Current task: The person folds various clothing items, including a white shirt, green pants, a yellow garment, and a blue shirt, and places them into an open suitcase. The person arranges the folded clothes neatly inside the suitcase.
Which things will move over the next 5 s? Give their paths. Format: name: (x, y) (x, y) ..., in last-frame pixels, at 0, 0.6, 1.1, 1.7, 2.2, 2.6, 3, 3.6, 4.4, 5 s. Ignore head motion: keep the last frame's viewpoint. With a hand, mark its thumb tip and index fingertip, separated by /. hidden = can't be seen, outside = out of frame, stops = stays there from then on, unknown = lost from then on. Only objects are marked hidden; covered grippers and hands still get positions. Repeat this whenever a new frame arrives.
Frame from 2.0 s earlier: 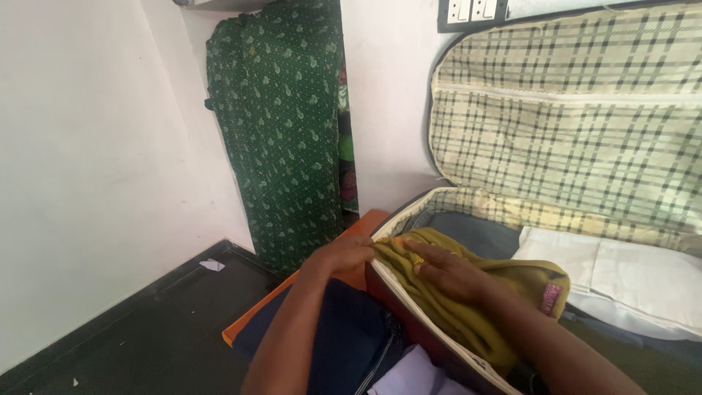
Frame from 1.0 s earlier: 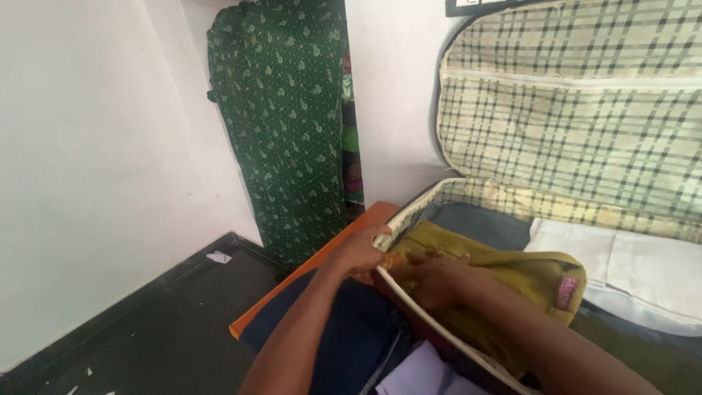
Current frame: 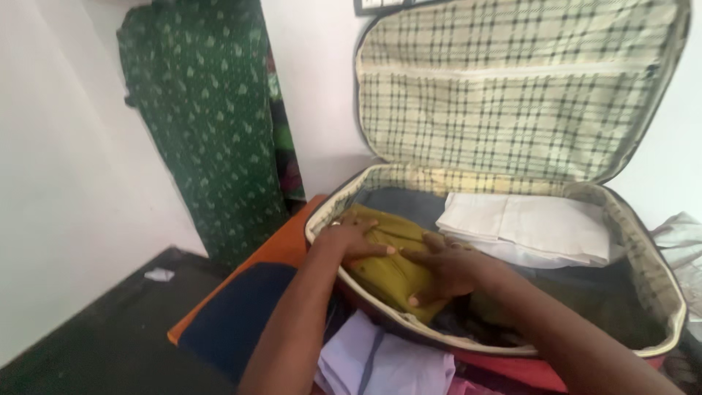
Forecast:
left hand: (393, 255)/(375, 219) (395, 274)/(374, 216) (368, 283)/(361, 227) (359, 267)/(356, 217) (343, 244)/(354, 235) (389, 218)/(386, 215) (383, 222)/(371, 219) (382, 216)/(362, 210) (517, 255)/(519, 238) (600, 293)/(584, 286)
right hand: (417, 308)/(402, 249) (428, 315)/(398, 248) (436, 328)/(407, 251) (407, 295)/(407, 244) (405, 320)/(401, 251) (409, 322)/(402, 251) (411, 318)/(402, 247) (429, 324)/(411, 248) (554, 328)/(547, 266) outside

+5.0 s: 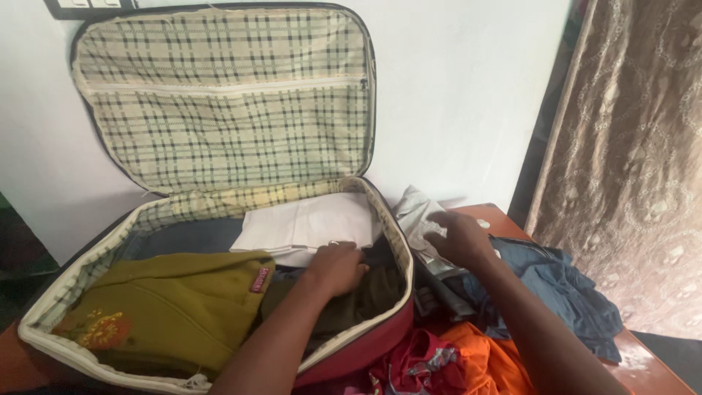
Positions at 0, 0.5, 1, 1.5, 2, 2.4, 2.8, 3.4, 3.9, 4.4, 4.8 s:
off-white collared shirt: (426, 225) (439, 227) (439, 228) (451, 228) (454, 230) (417, 190) (278, 199) (278, 277) (343, 268) (378, 246) (354, 252)
left hand: (365, 269)/(357, 267) (364, 270)/(358, 266) (364, 271)/(359, 268) (364, 272)/(359, 266) (364, 274)/(357, 271) (364, 219)/(379, 231) (253, 199)/(316, 180) (237, 217)/(317, 208) (370, 236)/(347, 223) (337, 233)/(351, 207) (298, 171)/(305, 151)
right hand: (428, 236)/(431, 218) (414, 248)/(435, 225) (454, 216)/(468, 209) (410, 244)/(423, 226) (430, 233)/(427, 227) (452, 174)/(442, 174) (315, 261)/(304, 208) (329, 226)/(343, 181) (389, 224)/(387, 197) (412, 216)/(388, 202) (409, 216)/(379, 206)

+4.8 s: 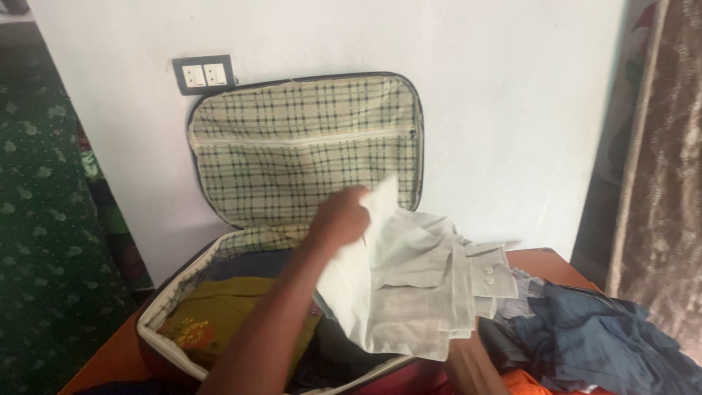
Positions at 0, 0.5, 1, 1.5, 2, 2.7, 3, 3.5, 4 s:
off-white collared shirt: (411, 280) (405, 275) (422, 225) (367, 303) (368, 320) (365, 323) (375, 328) (348, 316) (347, 314)
left hand: (360, 208)/(366, 190) (406, 215)/(415, 187) (437, 209)/(429, 188) (391, 341)/(391, 343) (362, 322)/(354, 291) (356, 359)/(352, 299) (367, 316)/(361, 277) (398, 310)/(389, 277) (391, 319)/(381, 291)
right hand: (461, 251)/(432, 241) (447, 250)/(417, 240) (438, 210)/(427, 196) (379, 315)/(355, 268) (399, 354)/(362, 326) (404, 362)/(367, 313) (402, 328)/(387, 276) (401, 315)/(395, 270) (394, 321)/(386, 272)

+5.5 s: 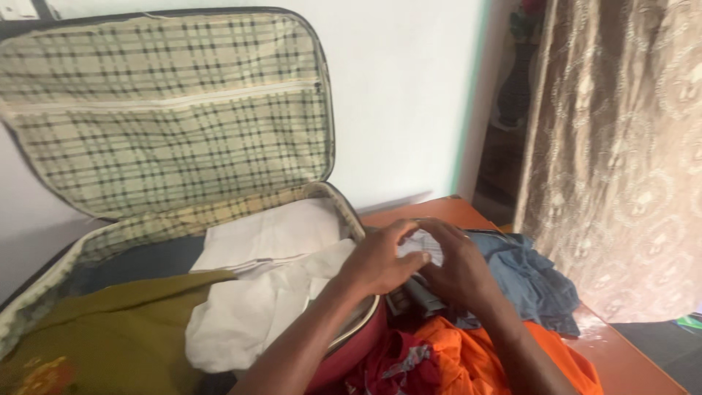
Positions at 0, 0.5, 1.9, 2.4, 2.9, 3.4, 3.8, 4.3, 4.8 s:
blue checked pants with white lettering: (521, 280) (516, 276) (276, 233) (264, 297) (244, 309) (243, 307) (207, 300) (217, 281) (275, 293)
left hand: (429, 257)/(416, 222) (471, 296)/(473, 260) (197, 146)/(176, 135) (256, 254)/(253, 223) (293, 211)/(305, 192) (219, 175)/(234, 168) (184, 108)/(206, 101) (174, 76)/(189, 72) (319, 234)/(325, 224)
right hand: (418, 258)/(417, 224) (473, 289)/(474, 269) (392, 175)/(372, 184) (360, 196)/(341, 207) (348, 250)/(347, 216) (366, 286)/(350, 270) (329, 277)/(327, 232) (295, 233)/(304, 227) (329, 183)/(317, 186)

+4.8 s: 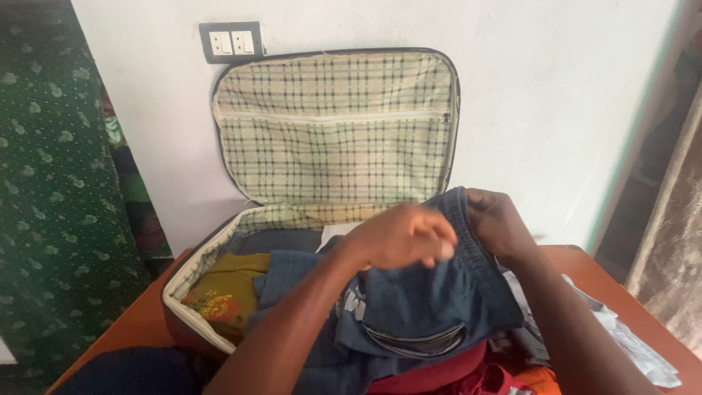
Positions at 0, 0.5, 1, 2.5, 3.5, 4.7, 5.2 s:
blue checked pants with white lettering: (400, 296) (408, 289) (392, 260) (345, 164) (357, 236) (363, 185) (348, 126)
left hand: (454, 253)/(454, 245) (470, 196)/(441, 185) (415, 168)/(406, 154) (270, 60)/(259, 37) (365, 151)/(371, 138) (313, 79)/(273, 46) outside
right hand: (455, 208)/(442, 208) (454, 189)/(456, 160) (430, 166)/(435, 153) (398, 41)/(402, 38) (404, 123)/(384, 128) (432, 52)/(440, 54) outside

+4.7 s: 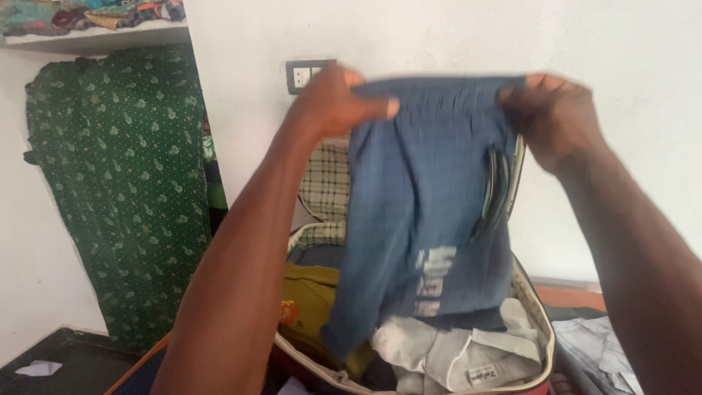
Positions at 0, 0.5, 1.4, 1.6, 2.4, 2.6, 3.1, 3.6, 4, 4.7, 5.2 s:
blue checked pants with white lettering: (428, 214) (421, 157) (439, 214) (432, 143) (423, 341) (432, 339) (432, 330) (427, 335) (420, 328) (422, 317) (430, 328)
left hand: (391, 112)/(357, 82) (385, 25)/(364, 2) (378, 70)/(338, 44) (391, 20)/outside outside/(377, 382) outside (393, 250)/(387, 231) (369, 351)/(369, 319) (345, 386)/(351, 347) (326, 339)/(338, 337) (343, 371)/(344, 346)
right hand: (510, 91)/(520, 93) (530, 6)/outside (502, 51)/(503, 45) (531, 7)/outside (600, 325)/(593, 337) (607, 369)/(598, 377) (493, 276)/(488, 268) (484, 313)/(484, 295) (449, 391)/(433, 342) (529, 374)/(511, 347) (434, 389)/(433, 341)

